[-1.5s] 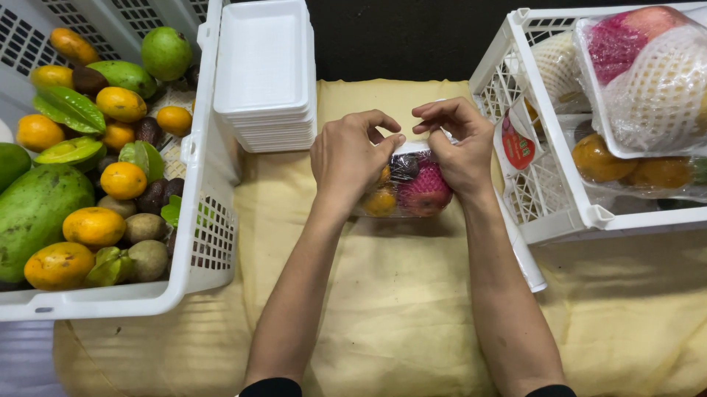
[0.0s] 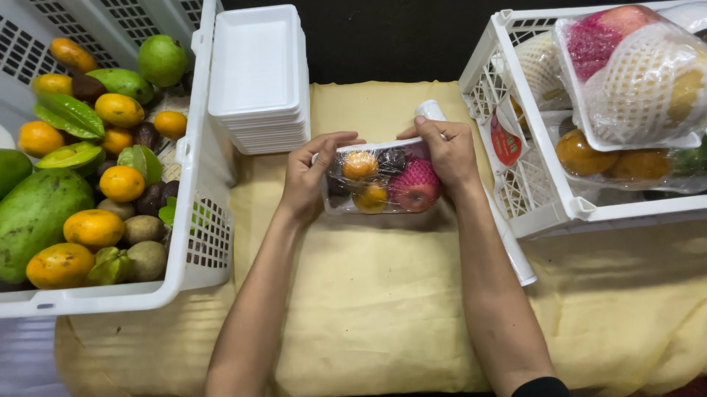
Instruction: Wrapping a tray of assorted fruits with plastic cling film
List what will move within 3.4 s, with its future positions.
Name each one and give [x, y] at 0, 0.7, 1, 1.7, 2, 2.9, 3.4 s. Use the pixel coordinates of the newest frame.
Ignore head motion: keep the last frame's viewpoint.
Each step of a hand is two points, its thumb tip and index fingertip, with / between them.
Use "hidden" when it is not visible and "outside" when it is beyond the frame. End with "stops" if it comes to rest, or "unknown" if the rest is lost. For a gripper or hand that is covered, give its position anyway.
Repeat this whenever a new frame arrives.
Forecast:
cling-wrapped white tray of assorted fruits: [383, 179] [373, 169] [367, 168] [380, 167] [387, 170] [457, 126] [491, 135]
left hand: [335, 139]/[356, 130] [303, 142]/[341, 124] [301, 143]/[346, 133] [303, 146]/[353, 133] [317, 135]/[358, 124] [372, 125]/[399, 116] [375, 120]/[425, 125]
right hand: [412, 117]/[397, 130] [407, 114]/[411, 134] [413, 102]/[400, 113] [441, 139]/[437, 104] [454, 146]/[453, 120] [466, 194]/[495, 81] [506, 181]/[534, 102]

